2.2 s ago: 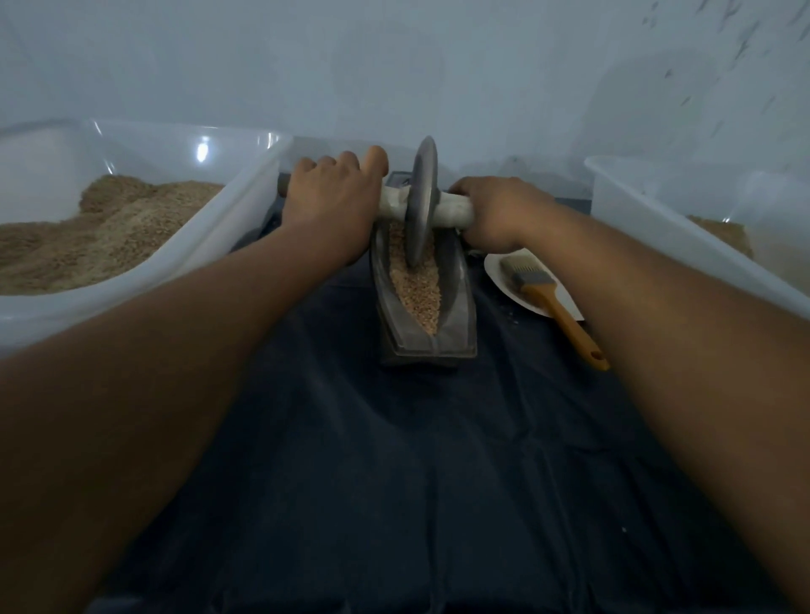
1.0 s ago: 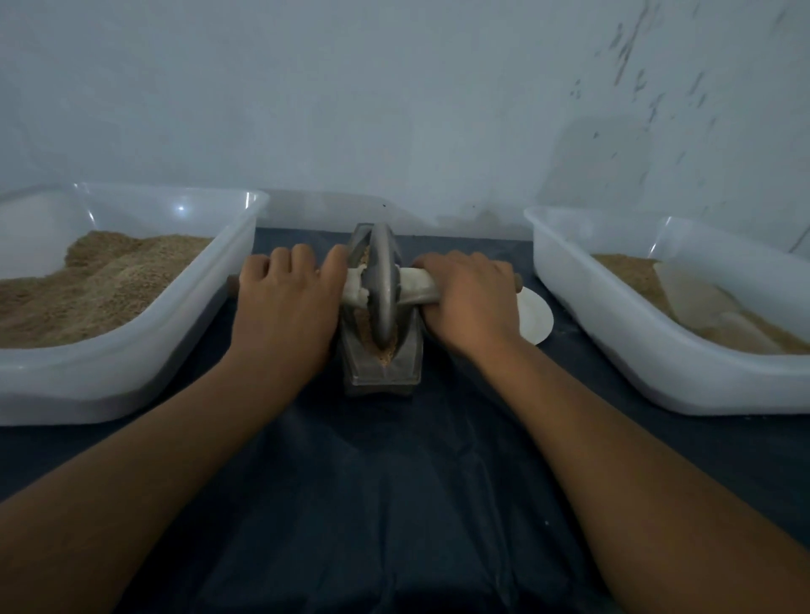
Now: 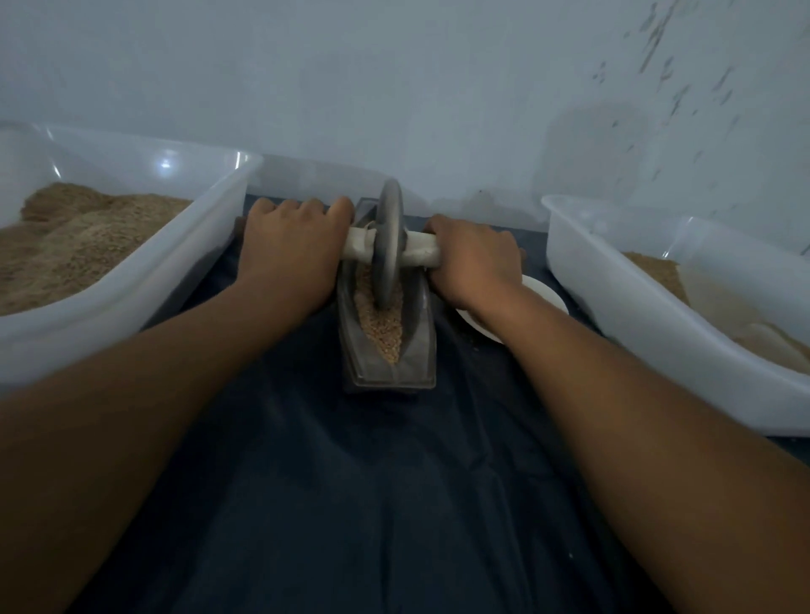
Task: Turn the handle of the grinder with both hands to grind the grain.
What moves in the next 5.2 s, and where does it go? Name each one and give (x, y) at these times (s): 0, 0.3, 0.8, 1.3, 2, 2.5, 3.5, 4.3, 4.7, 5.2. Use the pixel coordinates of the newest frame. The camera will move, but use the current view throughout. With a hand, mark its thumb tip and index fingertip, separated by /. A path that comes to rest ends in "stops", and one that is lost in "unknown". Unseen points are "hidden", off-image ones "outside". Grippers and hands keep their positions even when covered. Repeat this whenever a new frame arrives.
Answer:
metal grinding wheel with white-wrapped handle: (389, 246) (388, 236) (390, 255) (398, 271) (386, 247) (387, 234) (383, 251) (392, 260) (387, 241) (389, 239)
left hand: (329, 248)/(332, 219) (329, 230)/(331, 209) (316, 259)/(329, 229) (321, 290)/(338, 242) (323, 258)/(330, 223) (322, 231)/(332, 205) (319, 268)/(326, 227) (334, 279)/(343, 225) (329, 247)/(338, 205) (325, 234)/(339, 199)
right hand: (430, 258)/(426, 236) (434, 261)/(421, 238) (434, 265)/(427, 250) (443, 293)/(434, 250) (427, 259)/(423, 237) (430, 255)/(420, 224) (428, 251)/(418, 234) (426, 278)/(422, 229) (426, 254)/(421, 225) (427, 254)/(421, 226)

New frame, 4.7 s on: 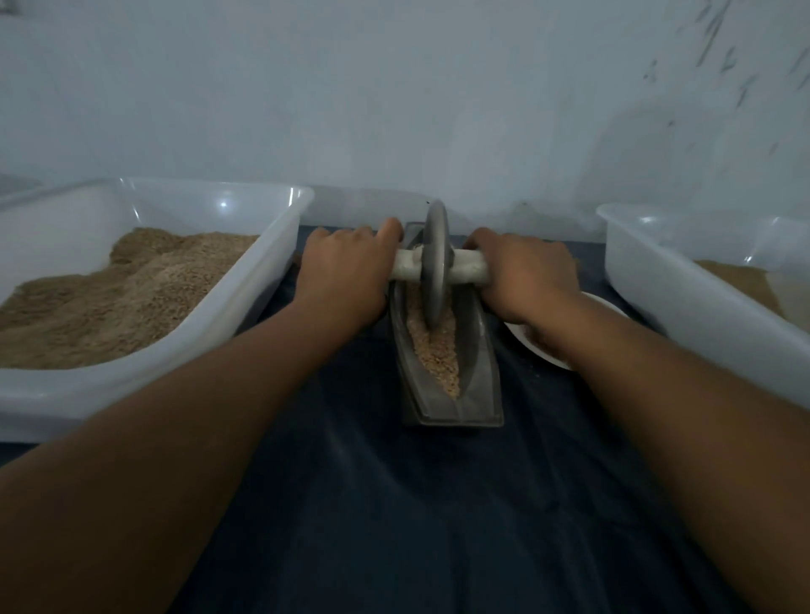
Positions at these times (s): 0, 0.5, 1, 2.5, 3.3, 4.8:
metal grinding wheel with white-wrapped handle: (437, 265) (438, 262) (445, 286) (461, 279) (441, 296) (433, 260)
left hand: (380, 274)/(388, 232) (376, 262)/(389, 226) (376, 304)/(397, 247) (396, 288)/(418, 232) (376, 309)/(395, 261) (378, 268)/(387, 237)
right hand: (476, 276)/(470, 246) (477, 275)/(471, 247) (488, 300)/(486, 271) (527, 299)/(493, 261) (491, 309)/(481, 277) (480, 270)/(471, 250)

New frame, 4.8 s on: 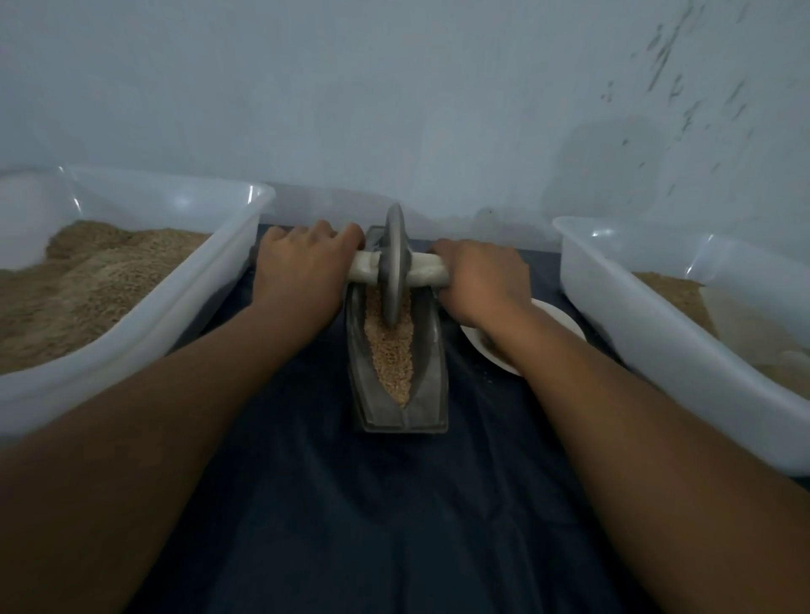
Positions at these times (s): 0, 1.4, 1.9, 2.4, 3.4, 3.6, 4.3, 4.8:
metal grinding wheel with white-wrapped handle: (394, 266) (396, 269) (396, 270) (394, 299) (405, 289) (404, 279) (396, 272) (404, 293)
left hand: (338, 272)/(348, 241) (334, 269)/(357, 219) (335, 268)/(351, 229) (319, 324)/(346, 269) (337, 295)/(353, 259) (339, 281)/(351, 250) (352, 282)/(356, 247) (348, 321)/(364, 263)
right hand: (440, 277)/(432, 257) (434, 286)/(436, 260) (436, 281)/(437, 270) (455, 308)/(446, 288) (456, 303)/(447, 280) (446, 294)/(446, 278) (436, 288)/(444, 274) (452, 334)/(460, 289)

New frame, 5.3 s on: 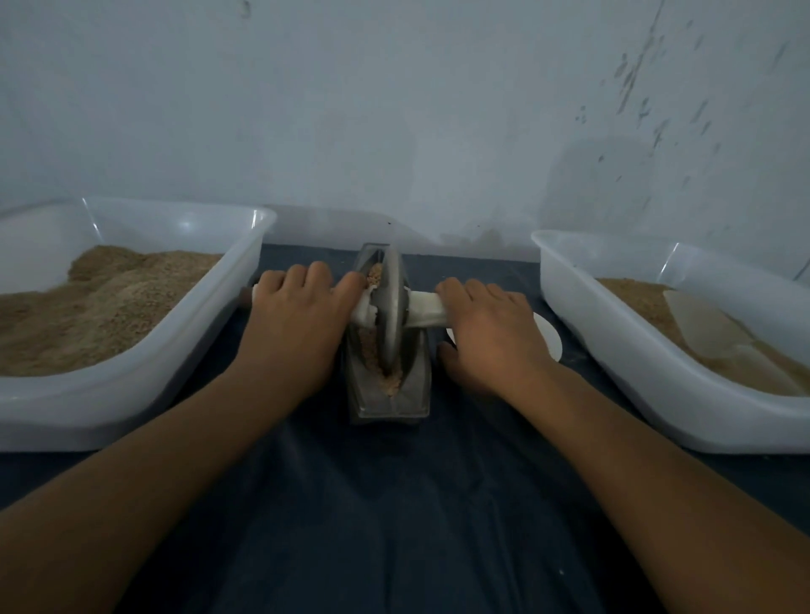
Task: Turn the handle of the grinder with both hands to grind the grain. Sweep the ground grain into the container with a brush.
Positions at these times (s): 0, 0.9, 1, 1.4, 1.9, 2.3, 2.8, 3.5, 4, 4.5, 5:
metal grinding wheel with white-wrapped handle: (391, 306) (385, 275) (382, 273) (393, 290) (384, 312) (385, 276) (358, 260) (299, 250) (299, 260) (307, 273) (308, 285)
left hand: (337, 336)/(350, 286) (339, 275)/(358, 228) (335, 277)/(354, 230) (340, 291)/(357, 247) (315, 329)/(346, 279) (313, 292)/(318, 266) (328, 296)/(305, 289) (316, 278)/(312, 302) (319, 292)/(316, 308) (327, 300)/(316, 305) (326, 320)/(304, 319)
right hand: (438, 340)/(442, 297) (424, 292)/(425, 279) (422, 287)/(421, 274) (428, 303)/(435, 291) (444, 323)/(436, 306) (472, 272)/(448, 243) (459, 276)/(481, 237) (439, 296)/(447, 285) (409, 326)/(405, 330) (431, 323)/(431, 323) (502, 354)/(526, 346)

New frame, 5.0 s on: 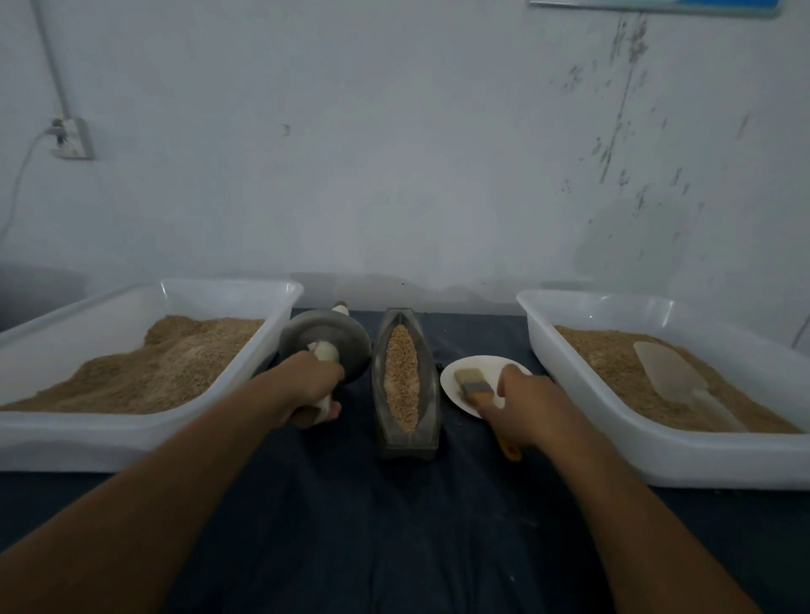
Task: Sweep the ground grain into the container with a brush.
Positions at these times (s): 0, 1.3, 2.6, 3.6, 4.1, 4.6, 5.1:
orange-handled brush: (489, 408) (419, 322) (426, 342) (424, 357) (419, 353) (416, 338) (437, 298)
left hand: (338, 374)/(322, 373) (370, 403)/(372, 394) (401, 442)/(400, 453) (398, 443)/(395, 458) (398, 442)/(393, 457) (399, 446)/(397, 454) (392, 431)/(383, 397)
right hand: (481, 400)/(504, 394) (423, 316)/(426, 321) (426, 333)/(442, 350) (421, 342)/(422, 358) (413, 346)/(419, 358) (415, 323)/(435, 331) (444, 286)/(445, 299)

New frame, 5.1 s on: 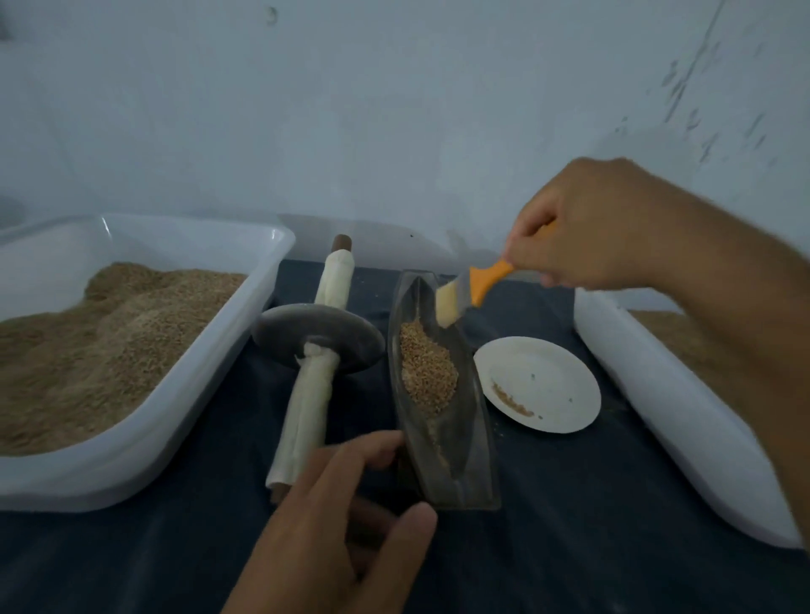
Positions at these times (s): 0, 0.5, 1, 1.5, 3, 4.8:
boat-shaped metal grinder trough: (435, 385) (438, 385) (438, 383) (443, 363) outside (64, 200)
orange-handled brush: (499, 270) (474, 304) (483, 304) (507, 283) (103, 188) (130, 222)
left hand: (448, 503)/(426, 432) (454, 420)/(451, 435) (451, 452)/(467, 442) (444, 434)/(472, 415) outside outside
right hand: (511, 252)/(511, 272) (480, 286)/(476, 301) (493, 294)/(486, 311) (523, 273)/(510, 287) (125, 172)/(118, 170) (140, 216)/(130, 206)

